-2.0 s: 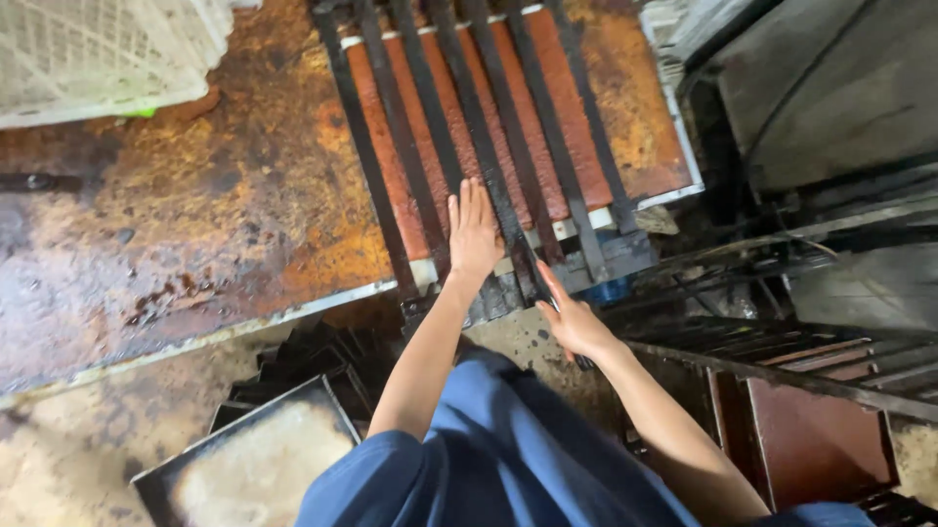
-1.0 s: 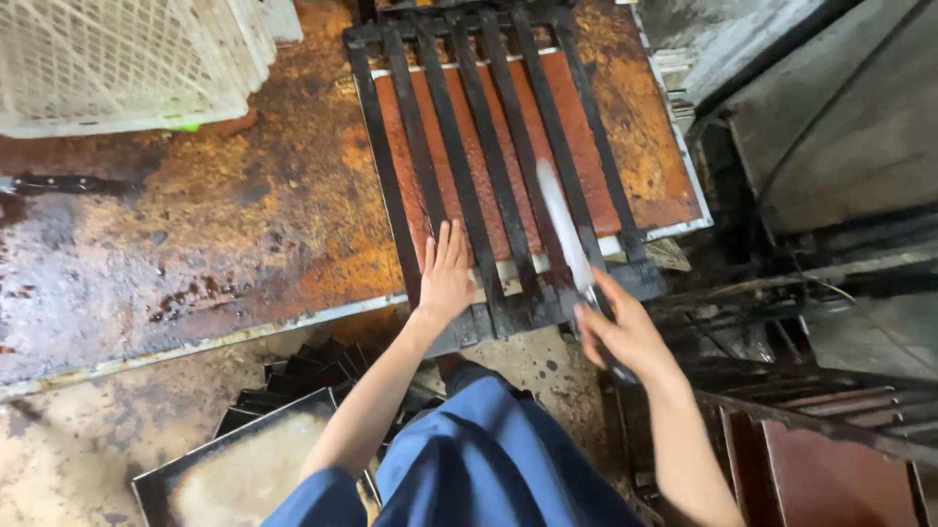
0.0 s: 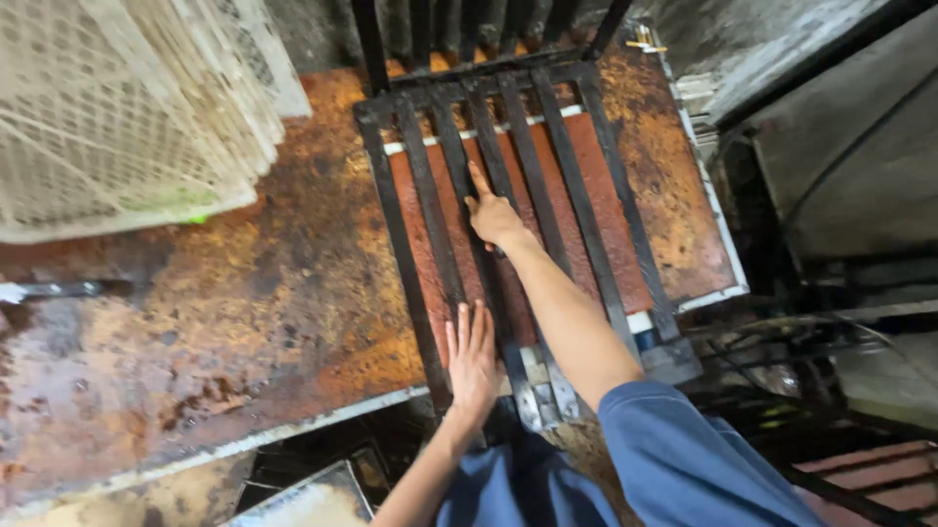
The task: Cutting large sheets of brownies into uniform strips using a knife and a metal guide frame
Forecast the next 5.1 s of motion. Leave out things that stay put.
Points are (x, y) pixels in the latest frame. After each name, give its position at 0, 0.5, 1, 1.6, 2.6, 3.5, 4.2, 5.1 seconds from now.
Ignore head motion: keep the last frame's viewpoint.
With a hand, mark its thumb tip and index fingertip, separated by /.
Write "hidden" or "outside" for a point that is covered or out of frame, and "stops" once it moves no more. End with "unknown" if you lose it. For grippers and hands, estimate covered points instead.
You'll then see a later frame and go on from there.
long black-handled knife: (475, 183) (482, 205) (484, 231) (503, 290) (506, 315) (538, 421) (573, 510) (449, 213)
left hand: (495, 367)/(488, 313) (496, 367)/(488, 313) (495, 362)/(489, 313) (497, 360)/(489, 310) (496, 359)/(487, 309) (496, 354)/(486, 306) (499, 351)/(488, 307) (463, 370)/(452, 324)
right hand: (464, 200)/(467, 162) (466, 224)/(469, 180) (470, 251)/(472, 206) (487, 312)/(491, 262) (497, 325)/(499, 283) (520, 440)/(520, 383) outside/(556, 474) (444, 239)/(441, 202)

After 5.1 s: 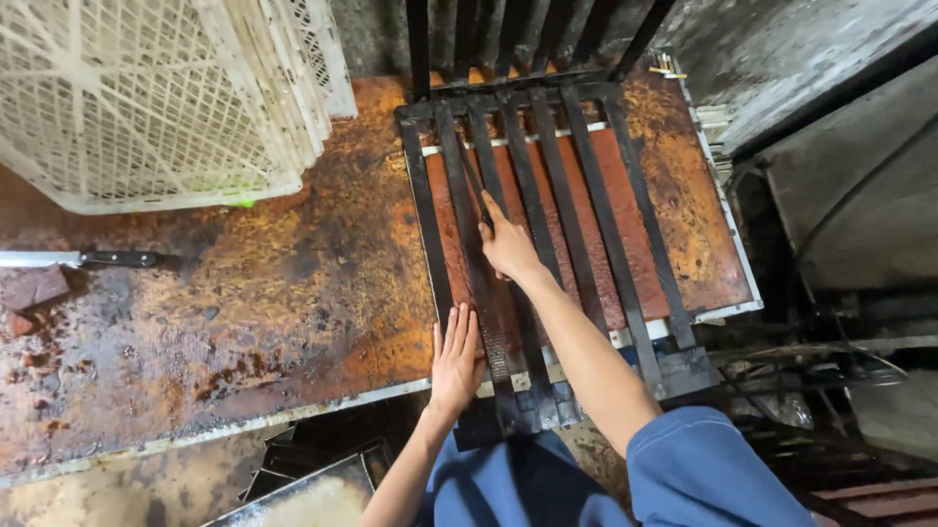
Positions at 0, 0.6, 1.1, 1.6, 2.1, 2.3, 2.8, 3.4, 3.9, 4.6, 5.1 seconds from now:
long black-handled knife: (482, 205) (477, 227) (479, 248) (484, 263) (492, 306) (489, 295) (490, 295) (499, 316) (505, 342) (522, 389) (577, 475)
right hand: (477, 228)/(475, 195) (464, 243)/(470, 200) (465, 266)/(469, 221) (467, 284)/(474, 238) (473, 335)/(478, 286) (471, 320)/(476, 275) (466, 327)/(471, 276) (482, 348)/(485, 301) (494, 377)/(496, 322) (520, 417)/(523, 367) outside/(580, 467)

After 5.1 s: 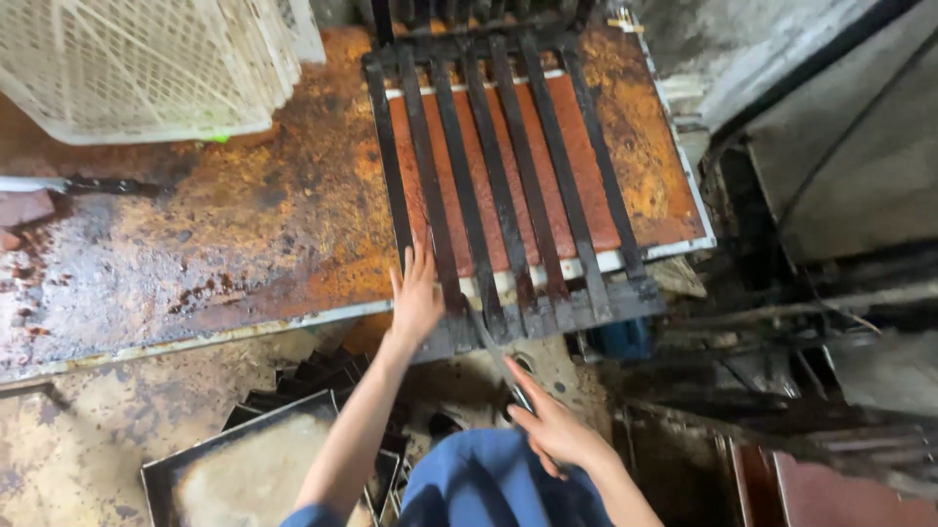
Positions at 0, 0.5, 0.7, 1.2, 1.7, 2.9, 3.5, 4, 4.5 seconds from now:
long black-handled knife: (507, 376) (659, 280) (697, 237) (675, 221) (639, 186) stops
black metal guide frame with seven bars: (498, 183) (494, 195) (498, 190) outside outside (479, 7) stops
left hand: (431, 293)/(428, 247) (542, 333)/(544, 332) (542, 325)/(542, 322) outside outside (456, 251)/(438, 265) (418, 166)/(395, 148) (462, 292)/(438, 245) (457, 249)/(433, 221)
right hand: (510, 410)/(503, 359) (667, 309)/(676, 279) (710, 266)/(716, 239) (683, 245)/(693, 220) (579, 209)/(594, 168) (597, 182)/(595, 180) (525, 280)/(531, 285) (573, 268)/(588, 211) (584, 216)/(596, 206)

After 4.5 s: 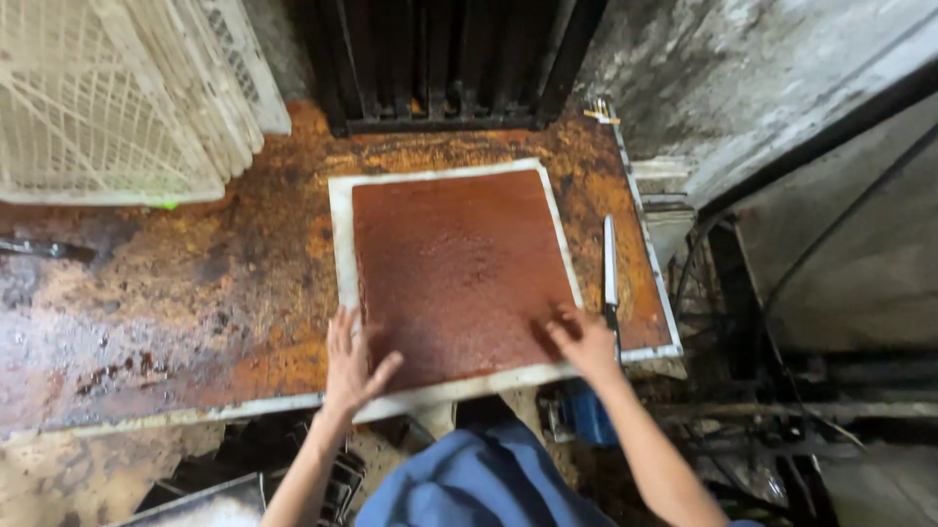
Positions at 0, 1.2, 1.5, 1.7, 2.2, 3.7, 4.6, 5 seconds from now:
long black-handled knife: (610, 285) (610, 285) (610, 285) (610, 285) (610, 285) (610, 285) (524, 220) (523, 230)
black metal guide frame with seven bars: (440, 59) (297, 3) outside outside (426, 86) stops
black metal guide frame with six bars: hidden (698, 38) (690, 46) (642, 8) (474, 200) (457, 319) (463, 290) (463, 290)
left hand: (402, 360)/(380, 326) (160, 37)/(127, 3) outside outside (320, 281)/(298, 281) (396, 412)/(374, 361) (524, 378)/(517, 322) (524, 376)/(516, 322)
right hand: (546, 326)/(560, 314) (851, 29)/(861, 45) (887, 85)/(885, 95) (806, 56)/(820, 60) (665, 174)/(653, 178) (613, 369)/(633, 361) (526, 232)/(526, 212) (515, 235)/(519, 204)

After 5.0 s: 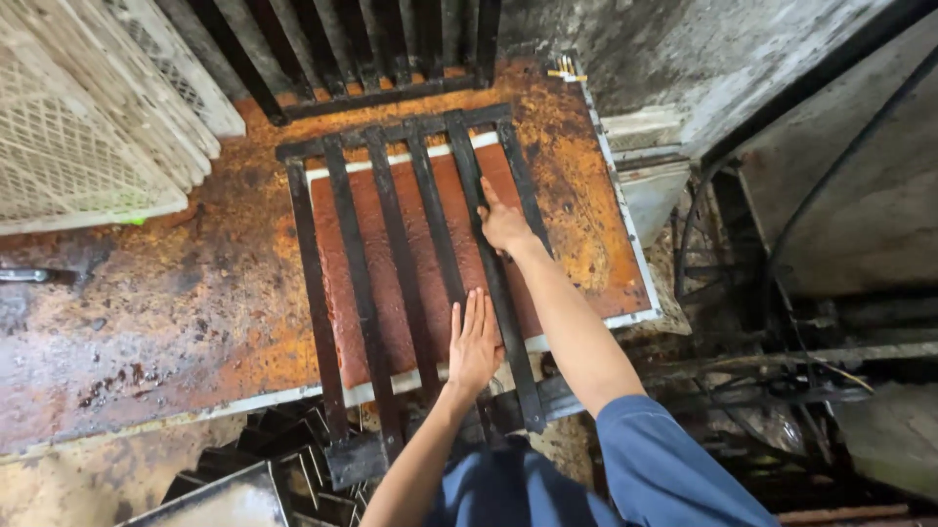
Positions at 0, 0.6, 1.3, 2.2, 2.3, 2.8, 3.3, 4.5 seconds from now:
long black-handled knife: (485, 202) (485, 214) (490, 227) (496, 257) (497, 251) (502, 263) (512, 295) (512, 324)
right hand: (475, 209)/(477, 176) (475, 223)/(479, 185) (481, 239)/(484, 202) (479, 268)/(484, 226) (480, 273)/(485, 229) (488, 281)/(492, 242) (495, 312)/(498, 266) (505, 369)/(507, 321)

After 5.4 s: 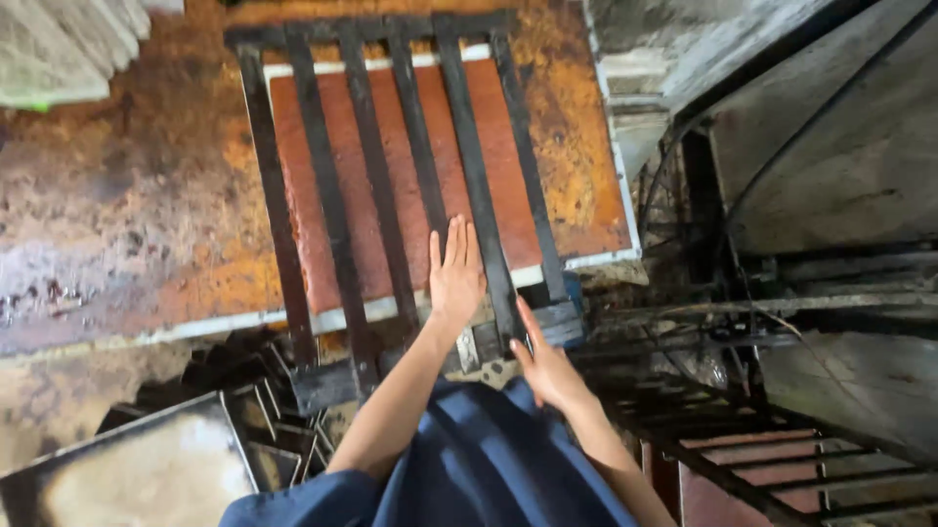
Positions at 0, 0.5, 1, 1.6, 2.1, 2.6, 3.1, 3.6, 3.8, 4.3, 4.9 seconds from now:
long black-handled knife: (526, 334) (523, 341) (539, 379) (472, 202) (430, 122) (409, 121) (422, 142) (425, 170) (421, 160) (429, 189) (437, 253)
left hand: (479, 281)/(472, 233) (483, 280)/(468, 233) (476, 286)/(468, 238) (439, 306)/(424, 258) (428, 286)/(419, 250) (421, 288)/(418, 246) (434, 299)/(423, 247) stops
right hand: (510, 350)/(513, 301) (514, 361)/(520, 312) (541, 422)/(546, 356) (466, 224)/(476, 203) (415, 134)/(420, 97) (395, 141)/(404, 104) (414, 155)/(421, 119) (408, 178)/(416, 134) (409, 177)/(418, 131) (411, 202)/(422, 156) (418, 269)/(425, 217)

